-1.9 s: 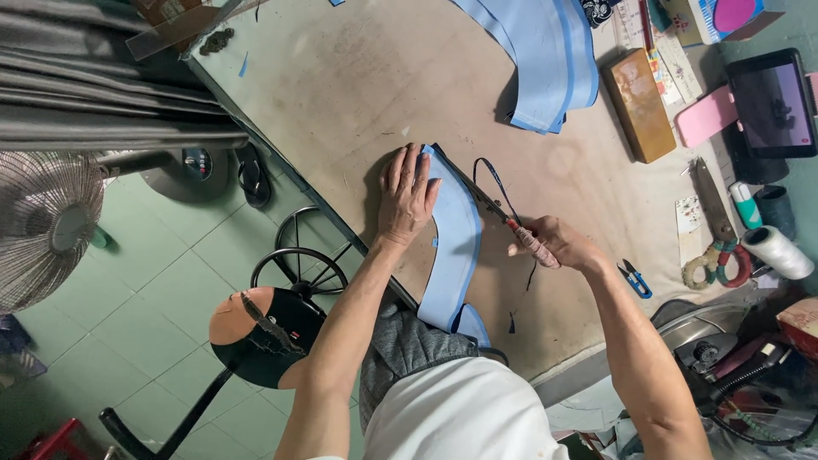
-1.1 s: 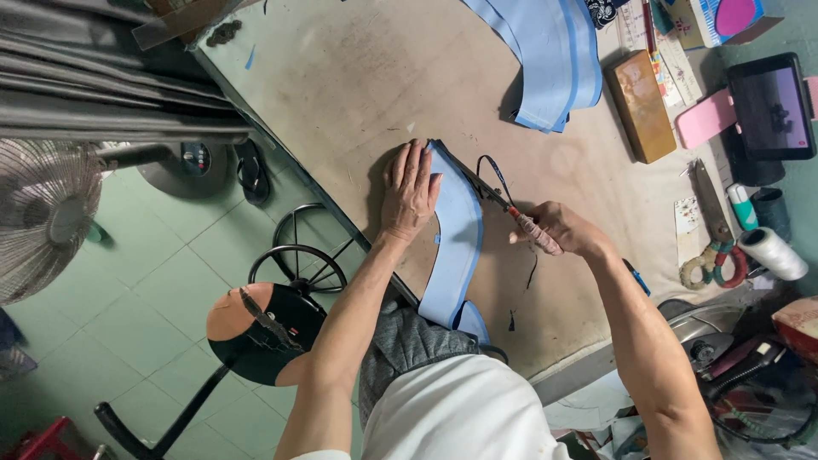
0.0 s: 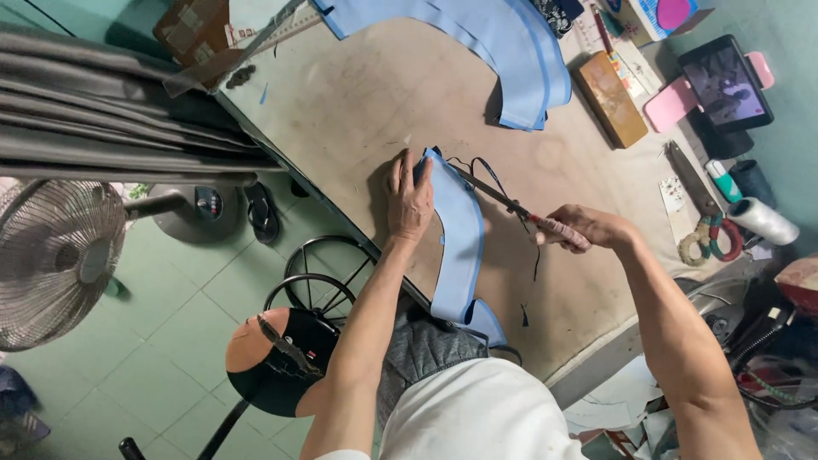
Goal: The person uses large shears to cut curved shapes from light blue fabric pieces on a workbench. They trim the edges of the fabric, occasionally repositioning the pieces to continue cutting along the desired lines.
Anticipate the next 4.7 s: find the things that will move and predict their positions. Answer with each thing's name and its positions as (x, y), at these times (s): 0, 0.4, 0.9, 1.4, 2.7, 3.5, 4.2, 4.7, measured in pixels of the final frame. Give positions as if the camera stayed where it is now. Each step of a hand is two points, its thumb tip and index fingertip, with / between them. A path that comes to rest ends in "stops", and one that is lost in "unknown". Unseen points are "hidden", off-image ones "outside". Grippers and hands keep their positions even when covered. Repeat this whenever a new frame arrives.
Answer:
large shears with wrapped handles: (514, 207) (504, 174) (512, 196) (499, 186) (584, 238) stops
curved light blue fabric piece: (460, 262) (460, 256) (461, 252) (460, 248) (510, 283) (715, 453) (672, 388) (672, 388)
thin dark fabric trimmings: (492, 174) (492, 174) (492, 174) (492, 174) (492, 174) (492, 174) (492, 174) (498, 193)
left hand: (428, 176)/(430, 160) (427, 177)/(428, 162) (427, 175)/(429, 156) (425, 175)/(426, 155) (439, 184)/(433, 180) (651, 312)/(665, 307) (480, 183)/(480, 182) (482, 206)/(492, 174)
right hand: (542, 231)/(554, 241) (524, 202)/(542, 215) (541, 218)/(557, 224) (513, 198)/(529, 204) (474, 315)/(493, 304) outside (519, 305)/(519, 306) (513, 236)/(535, 225)

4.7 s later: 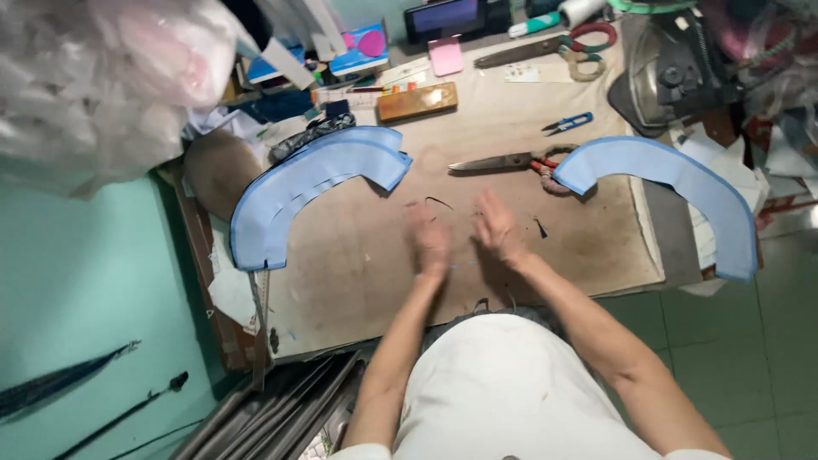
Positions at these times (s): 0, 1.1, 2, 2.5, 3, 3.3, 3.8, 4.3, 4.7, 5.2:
large shears with wrapped handles: (518, 161) (518, 161) (518, 161) (518, 161) (518, 161) (518, 161) (518, 161) (518, 161) (513, 154) (488, 150)
curved light blue fabric piece: (291, 172) (291, 172) (291, 172) (291, 172) (300, 171) (347, 203) (427, 220) (416, 236) (411, 233) (419, 229)
thin dark fabric trimmings: (445, 206) (486, 187) (514, 182) stops
left hand: (445, 225)/(423, 207) (438, 244)/(439, 246) (379, 257)/(373, 246) (378, 258)/(371, 248) (375, 257)/(371, 247) (348, 266)/(340, 257) (338, 248)/(327, 251) (354, 278)/(341, 264) (489, 255)/(477, 233) (472, 241)/(450, 222)
right hand: (476, 218)/(476, 197) (483, 221)/(484, 193) (440, 294)/(443, 243) (466, 230)/(477, 198) (381, 158)/(392, 154) (449, 213)/(457, 202) (517, 253)/(529, 250) (523, 215)/(527, 213) (540, 154)/(547, 151) (505, 148)/(496, 144)

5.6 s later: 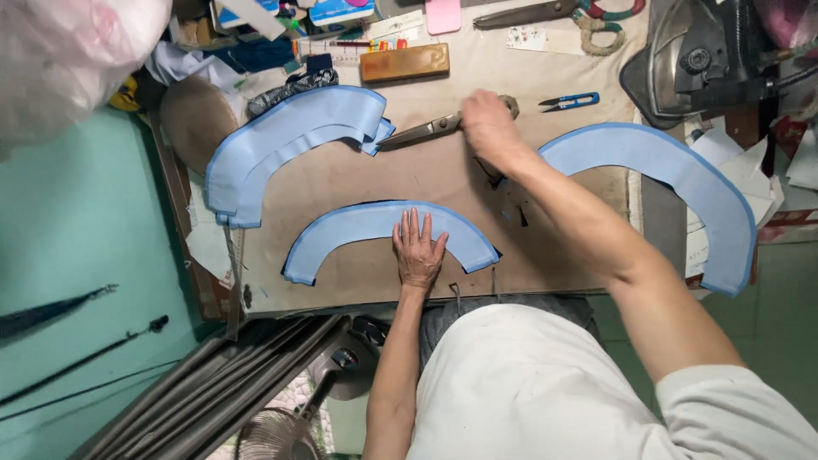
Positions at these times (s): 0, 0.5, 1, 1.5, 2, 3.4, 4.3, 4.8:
large shears with wrapped handles: (447, 124) (458, 128) (527, 290) (521, 314) (524, 316) (525, 304) (535, 287) (534, 239)
left hand: (446, 232)/(427, 213) (479, 261)/(481, 254) (479, 269)/(487, 260) (484, 266)/(490, 256) (483, 265)/(489, 256) (484, 266)/(486, 251) (482, 266)/(483, 252) (438, 229)/(434, 214)
right hand: (472, 117)/(469, 115) (494, 142)/(493, 136) (531, 320)/(534, 338) (530, 335)/(523, 353) (521, 337)/(518, 348) (533, 328)/(532, 345) (544, 318)/(544, 325) (568, 272)/(561, 271)

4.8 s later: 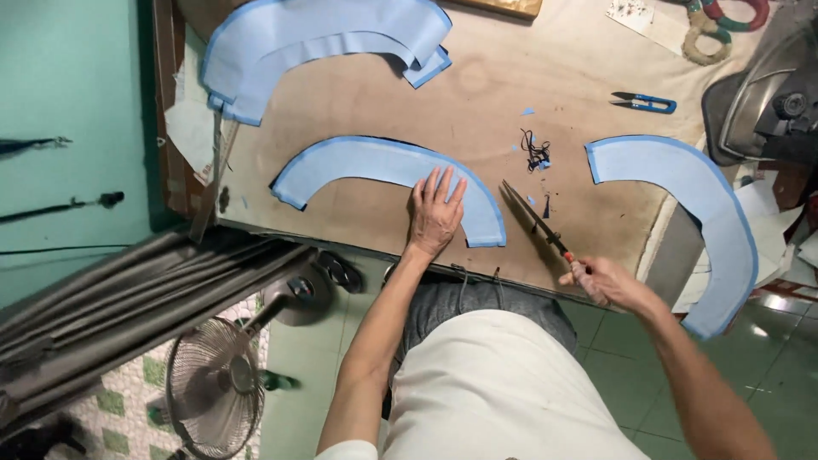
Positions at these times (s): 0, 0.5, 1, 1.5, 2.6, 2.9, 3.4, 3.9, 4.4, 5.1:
large shears with wrapped handles: (552, 238) (525, 200) (505, 178) (504, 177) (489, 168) (481, 164) (480, 164) (466, 160) (460, 157) (450, 154)
curved light blue fabric piece: (399, 161) (387, 159) (375, 156) (373, 154) (366, 155) (363, 150) stops
left hand: (462, 198)/(464, 180) (449, 181)/(437, 163) (443, 178)/(431, 159) (441, 178)/(426, 158) (436, 176)/(415, 158) (407, 162)/(392, 145) (404, 161)/(384, 148) (402, 161)/(381, 147) (403, 162)/(383, 148) (373, 152)/(356, 140)
right hand: (570, 279)/(561, 276) (549, 212)/(546, 220) (528, 198)/(533, 204) (526, 201)/(533, 205) (506, 195)/(511, 195) (499, 188)/(505, 191) (499, 185)/(504, 188) (483, 184)/(487, 184) (479, 178)/(484, 178) (464, 171)/(468, 172)

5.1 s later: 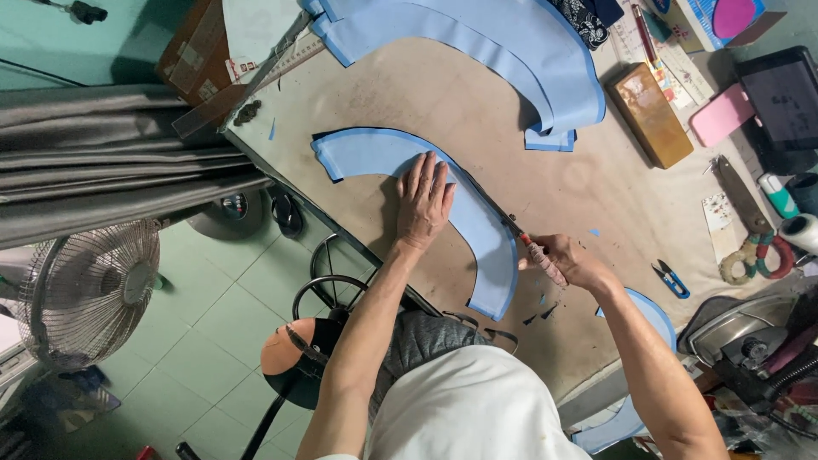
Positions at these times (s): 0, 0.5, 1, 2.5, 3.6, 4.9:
large shears with wrapped handles: (511, 225) (507, 218) (507, 212) (492, 189) (491, 176) (483, 158)
left hand: (454, 185)/(446, 164) (452, 183)/(440, 161) (450, 182)/(437, 161) (425, 165)/(410, 143) stops
right hand: (519, 253)/(513, 249) (514, 244)/(510, 236) (514, 246)/(509, 238) (501, 218)/(511, 227) (519, 202)/(528, 216) (511, 178)/(521, 190)

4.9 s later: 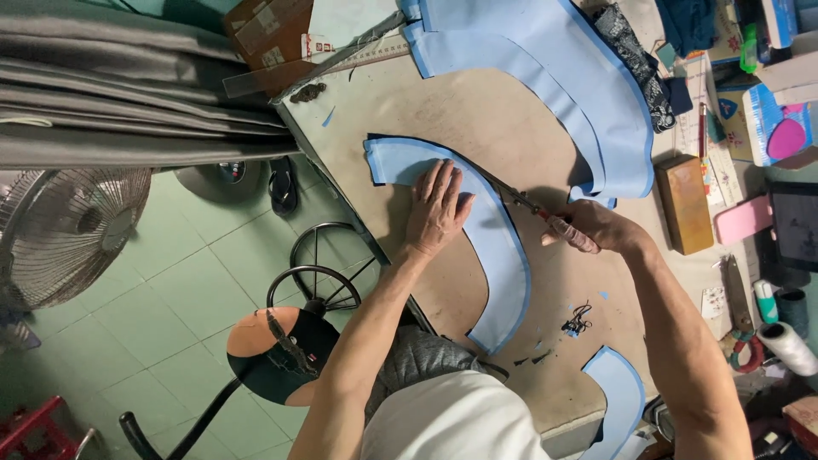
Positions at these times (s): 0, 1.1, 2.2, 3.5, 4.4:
large shears with wrapped handles: (525, 202) (483, 318) (492, 329) (498, 323) (503, 317)
curved light blue fabric piece: (483, 210) (484, 311) (485, 317) (483, 310) (485, 310)
left hand: (474, 195)/(461, 170) (473, 366)/(463, 358) (501, 275)/(501, 258) (496, 269)/(497, 254) (496, 271)/(496, 251)
right hand: (548, 229)/(553, 242) (495, 347)/(487, 344) (495, 350)/(484, 358) (496, 339)/(487, 349) (503, 335)/(494, 344)

